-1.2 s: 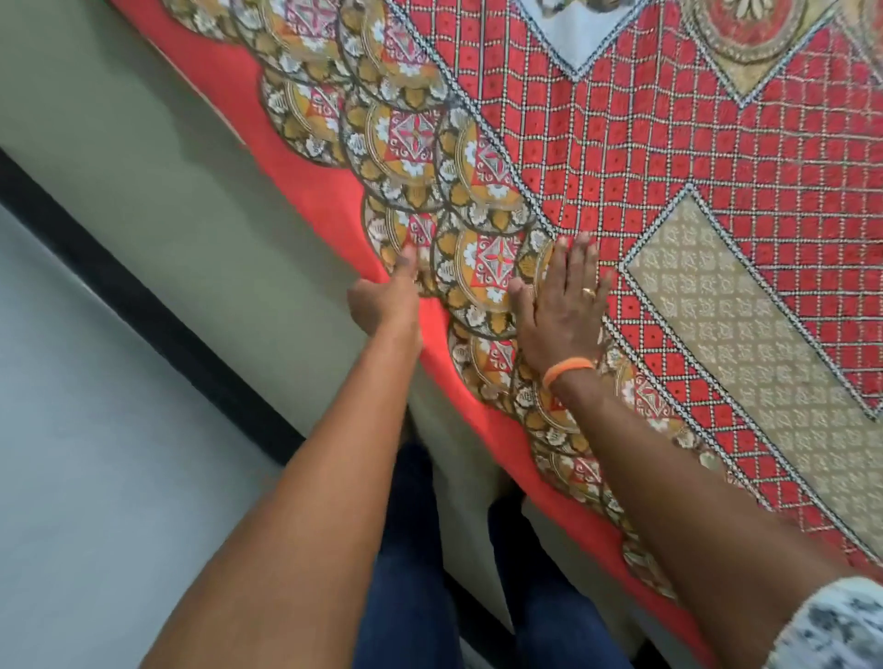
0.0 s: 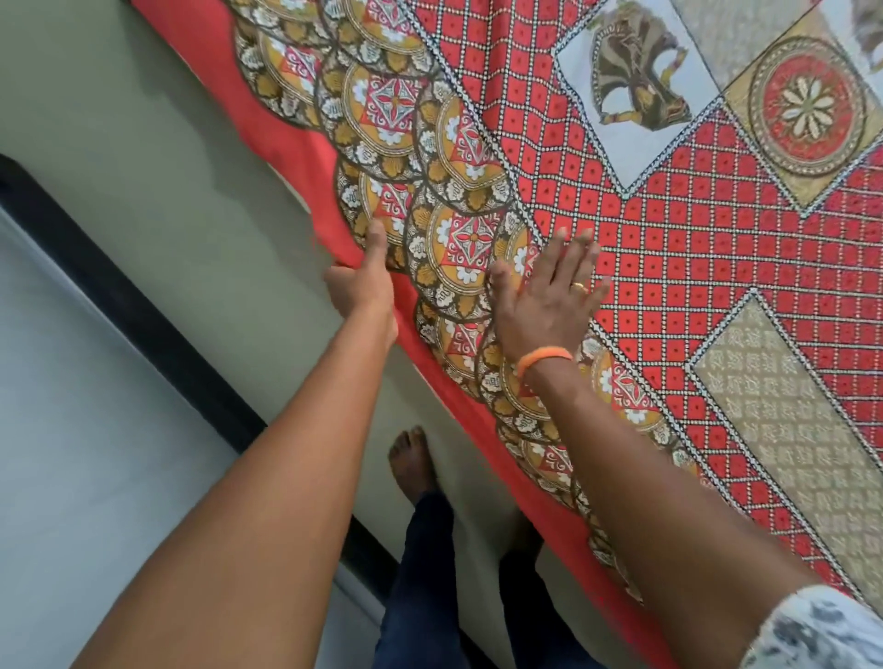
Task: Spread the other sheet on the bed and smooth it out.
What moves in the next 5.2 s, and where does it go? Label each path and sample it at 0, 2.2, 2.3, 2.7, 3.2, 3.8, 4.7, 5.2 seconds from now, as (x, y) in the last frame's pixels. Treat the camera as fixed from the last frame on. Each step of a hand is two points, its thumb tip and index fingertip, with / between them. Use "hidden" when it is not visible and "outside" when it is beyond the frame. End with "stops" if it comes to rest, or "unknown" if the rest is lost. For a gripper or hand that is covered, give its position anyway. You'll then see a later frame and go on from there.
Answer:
red patterned bedsheet: (621, 248) hidden outside outside outside outside outside outside

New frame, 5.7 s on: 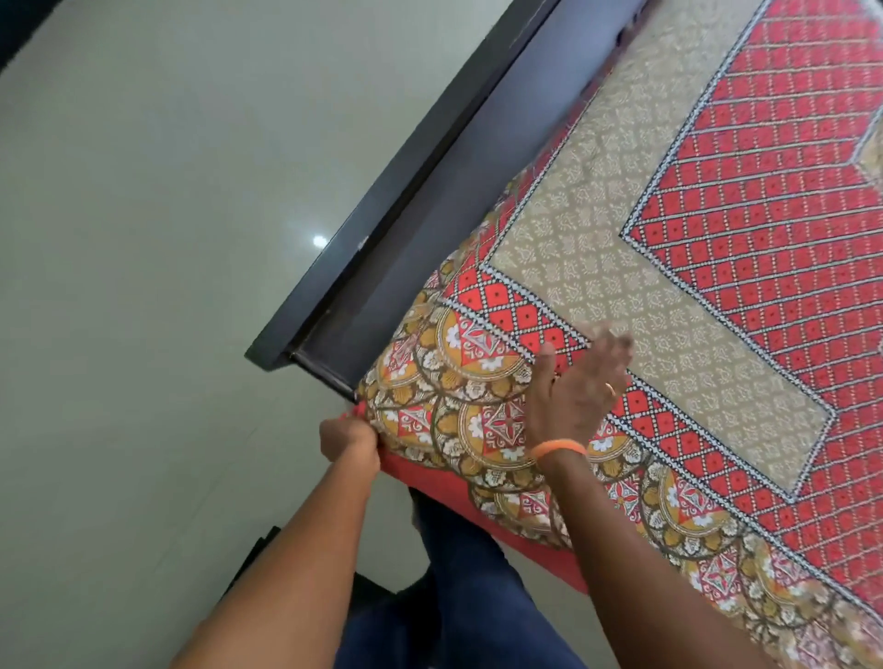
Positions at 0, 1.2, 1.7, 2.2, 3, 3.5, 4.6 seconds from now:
red patterned bedsheet: (676, 345) (736, 339) outside (838, 427) stops
left hand: (359, 420)/(351, 432) (501, 372)/(529, 335) (410, 348)/(399, 356) outside outside outside outside
right hand: (530, 346)/(595, 331) (446, 370)/(504, 343) (446, 360)/(437, 392) outside outside outside outside

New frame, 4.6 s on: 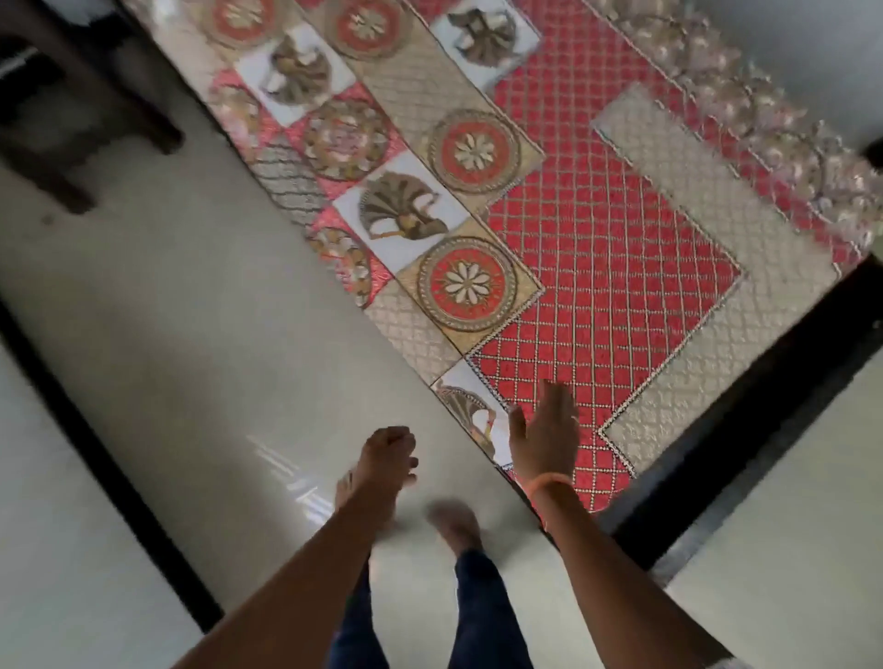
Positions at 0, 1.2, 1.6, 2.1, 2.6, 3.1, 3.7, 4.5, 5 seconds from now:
red patterned bedsheet: (531, 200) (500, 326) (512, 314) (508, 273) (469, 206) (421, 170) (398, 122) (342, 75) (313, 33)
left hand: (420, 435)/(420, 431) (475, 430)/(478, 438) (547, 409)/(544, 396) (510, 454)/(519, 434) (346, 243)/(361, 275) (329, 281)/(335, 279) (254, 168)/(278, 192) (210, 95)/(236, 125) (205, 96)/(220, 118)
right hand: (517, 404)/(547, 383) (538, 503)/(545, 515) (568, 438)/(588, 427) (539, 481)/(591, 483) (412, 241)/(448, 223) (353, 320)/(339, 298) (387, 136)/(412, 119) (290, 80)/(318, 62) (234, 113)/(247, 84)

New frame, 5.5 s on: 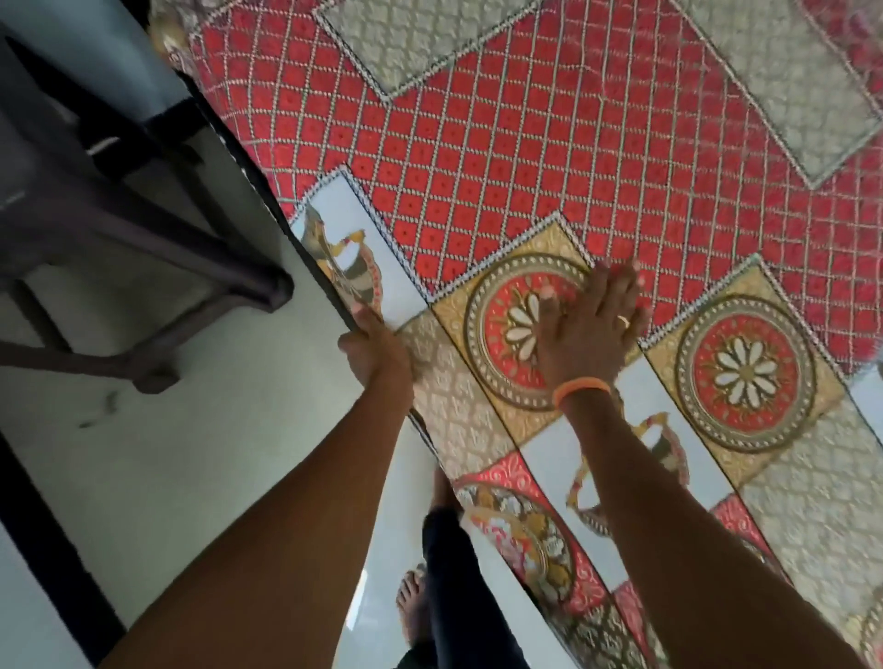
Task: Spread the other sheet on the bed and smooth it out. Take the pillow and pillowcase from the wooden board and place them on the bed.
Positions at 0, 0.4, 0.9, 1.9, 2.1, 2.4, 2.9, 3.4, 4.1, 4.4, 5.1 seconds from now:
red patterned bedsheet: (593, 276) (533, 193) (449, 98) outside outside outside outside (744, 402) stops
left hand: (354, 305)/(367, 327) (365, 315)/(386, 319) (266, 165)/(285, 193) (140, 32)/(150, 48) outside (159, 12)/(205, 50) (247, 54)/(234, 40) (70, 38)/(108, 99) outside unknown
right hand: (554, 294)/(610, 270) (360, 345)/(359, 312) (283, 120)/(329, 84) outside outside outside (256, 54)/(286, 11) (147, 51)/(180, 88) outside unknown

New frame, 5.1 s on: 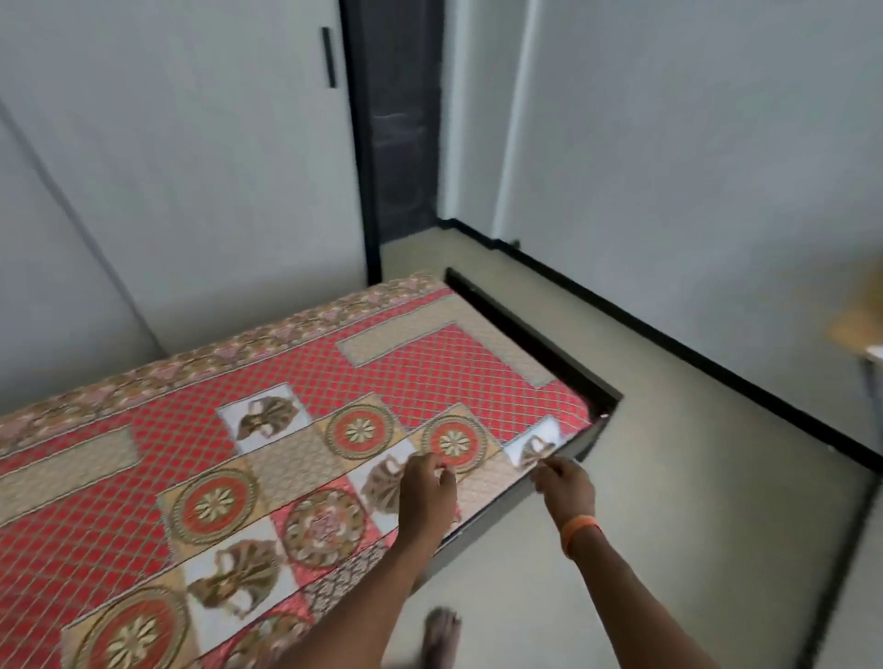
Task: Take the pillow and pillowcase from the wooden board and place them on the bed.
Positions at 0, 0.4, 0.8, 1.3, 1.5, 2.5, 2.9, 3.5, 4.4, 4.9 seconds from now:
white pillow: hidden outside outside outside outside outside (847, 284) (626, 435) outside outside
left hand: (453, 462)/(459, 462) (630, 359)/(638, 358) (810, 294)/(819, 295) outside outside outside (840, 229)/(794, 220) (581, 391)/(523, 389) outside outside
right hand: (543, 465)/(537, 469) (721, 383)/(715, 379) outside outside outside outside outside (613, 367)/(601, 364) (43, 565)/(80, 557) outside

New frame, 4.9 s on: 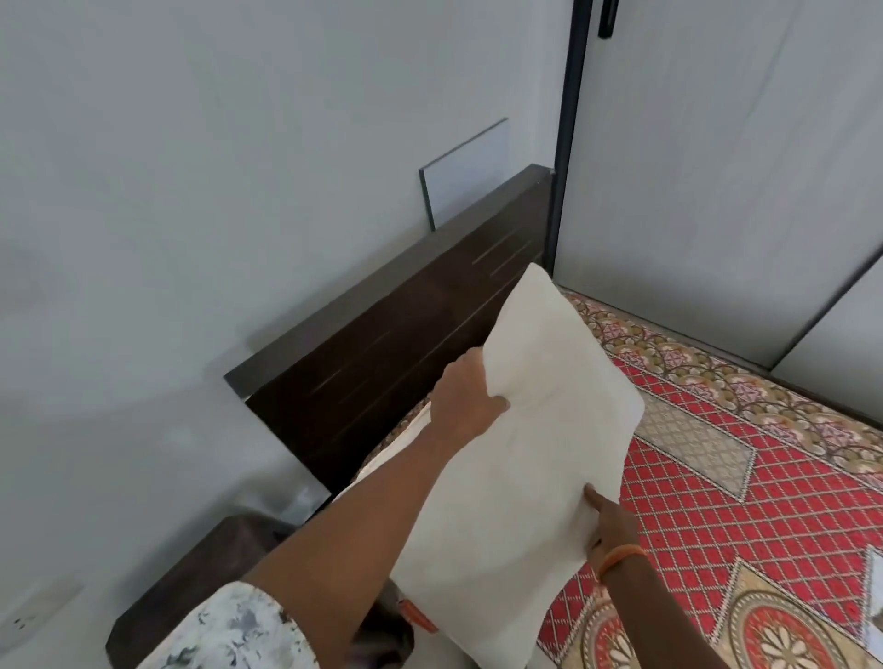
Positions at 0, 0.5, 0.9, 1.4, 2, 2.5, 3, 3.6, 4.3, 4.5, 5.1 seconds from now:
white pillow: (517, 462) (474, 348) (474, 350) (457, 360) (457, 360) hidden hidden hidden hidden hidden hidden
left hand: (509, 398)/(484, 363) (452, 316)/(448, 296) (443, 334)/(433, 303) (466, 362)/(448, 323) outside unknown
right hand: (579, 487)/(585, 499) (506, 378)/(512, 385) (497, 383)/(495, 412) (538, 411)/(536, 435) outside unknown

